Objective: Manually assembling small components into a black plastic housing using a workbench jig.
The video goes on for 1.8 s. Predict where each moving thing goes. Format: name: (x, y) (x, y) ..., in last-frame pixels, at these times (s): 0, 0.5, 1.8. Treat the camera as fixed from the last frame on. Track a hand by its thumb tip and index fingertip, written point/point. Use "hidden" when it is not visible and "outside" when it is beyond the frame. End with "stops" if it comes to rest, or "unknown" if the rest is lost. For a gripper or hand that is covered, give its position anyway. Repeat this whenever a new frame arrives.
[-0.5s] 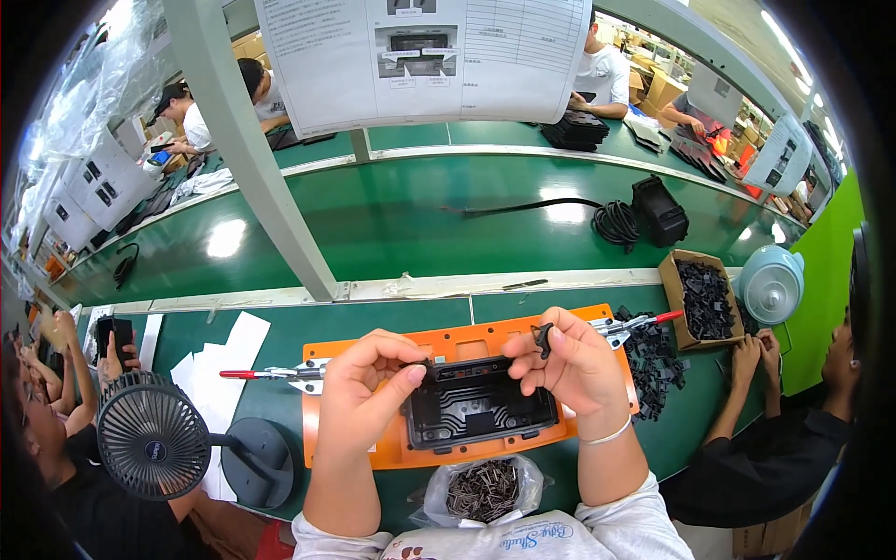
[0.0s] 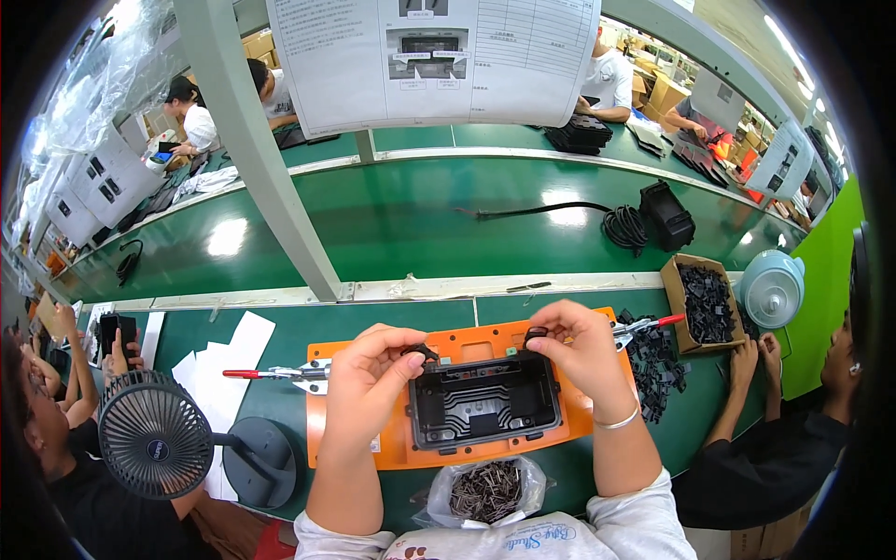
right hand: (529, 343)/(535, 326) (521, 343)/(525, 333) (504, 350)/(516, 333)

